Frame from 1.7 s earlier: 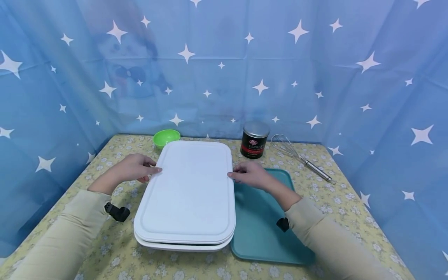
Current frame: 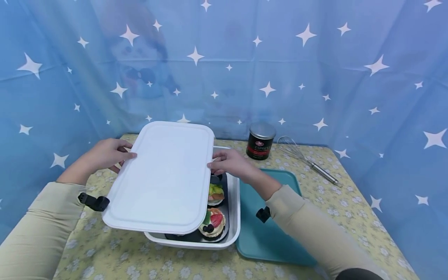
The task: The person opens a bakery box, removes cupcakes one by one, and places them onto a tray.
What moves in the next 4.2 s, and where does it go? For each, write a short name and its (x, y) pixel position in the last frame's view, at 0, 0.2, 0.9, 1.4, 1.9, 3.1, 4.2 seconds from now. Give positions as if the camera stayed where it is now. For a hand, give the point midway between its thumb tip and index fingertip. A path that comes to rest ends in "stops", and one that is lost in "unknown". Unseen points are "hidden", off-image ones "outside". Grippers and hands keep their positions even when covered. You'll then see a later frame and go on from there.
white plastic box lid: (166, 173) (158, 173) (131, 178) (115, 182) (113, 192) stops
left hand: (141, 151) (134, 152) (109, 156) (93, 161) (89, 173) (152, 152) (178, 154)
right hand: (215, 161) (208, 161) (184, 167) (168, 170) (170, 166) (202, 150) (195, 172)

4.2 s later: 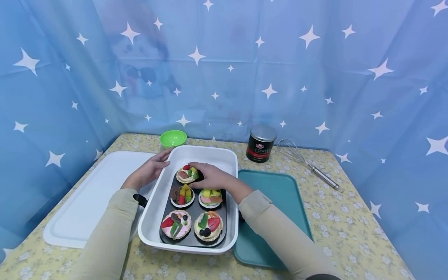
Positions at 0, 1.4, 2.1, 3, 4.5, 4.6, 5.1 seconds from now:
vanilla cupcake with mixed fruit topping: (187, 174) (190, 169) (210, 160) (250, 161) (251, 174) stops
right hand: (193, 174) (197, 171) (218, 161) (259, 163) (259, 170) (259, 169) (256, 168)

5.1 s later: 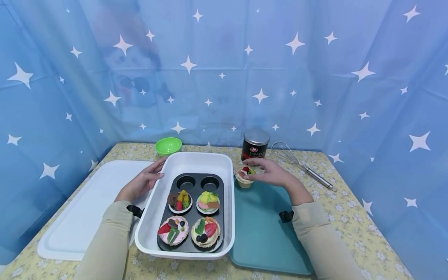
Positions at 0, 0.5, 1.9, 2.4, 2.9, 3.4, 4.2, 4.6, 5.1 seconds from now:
chocolate cupcake with colorful fruit topping: (180, 202) (180, 202) (180, 202) (180, 202) (180, 202) (180, 202) (180, 202) (180, 198) (181, 192)
right hand: (250, 170) (228, 171) (183, 203) (183, 204) (183, 204) (183, 204) (183, 204) (182, 199) (185, 194)

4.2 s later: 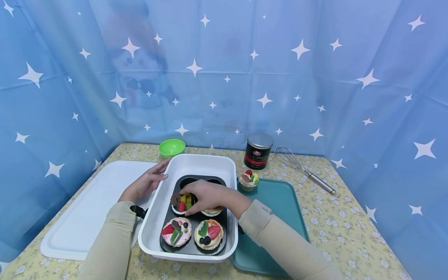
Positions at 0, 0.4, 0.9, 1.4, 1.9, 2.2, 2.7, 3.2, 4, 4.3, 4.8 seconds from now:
chocolate cupcake with colorful fruit topping: (183, 203) (183, 200) (185, 193) (199, 183) (225, 178) (244, 175) (271, 169) (275, 178) (275, 182) stops
right hand: (187, 205) (186, 201) (189, 195) (204, 185) (228, 180) (247, 176) (274, 169) (279, 177) (280, 182) stops

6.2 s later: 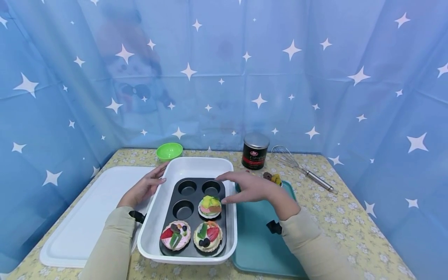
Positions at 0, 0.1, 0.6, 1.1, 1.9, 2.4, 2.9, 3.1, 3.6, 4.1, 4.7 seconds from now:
cupcake with yellow and pink topping: (210, 207) (210, 207) (210, 207) (209, 208) (209, 208) (209, 207) (209, 206) (210, 203) (217, 194) (232, 186) (248, 181)
right hand: (225, 191) (221, 195) (213, 207) (212, 207) (212, 209) (212, 209) (212, 207) (213, 203) (221, 195) (235, 188) (249, 181)

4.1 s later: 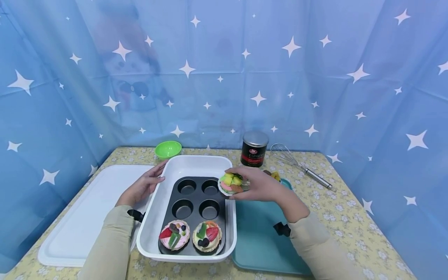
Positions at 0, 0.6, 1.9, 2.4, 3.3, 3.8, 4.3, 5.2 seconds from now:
cupcake with yellow and pink topping: (231, 184) (247, 180) (246, 194) (246, 196) stops
right hand: (234, 186) (248, 180) (248, 194) (249, 196) (249, 197) (239, 195) (211, 206) (176, 238)

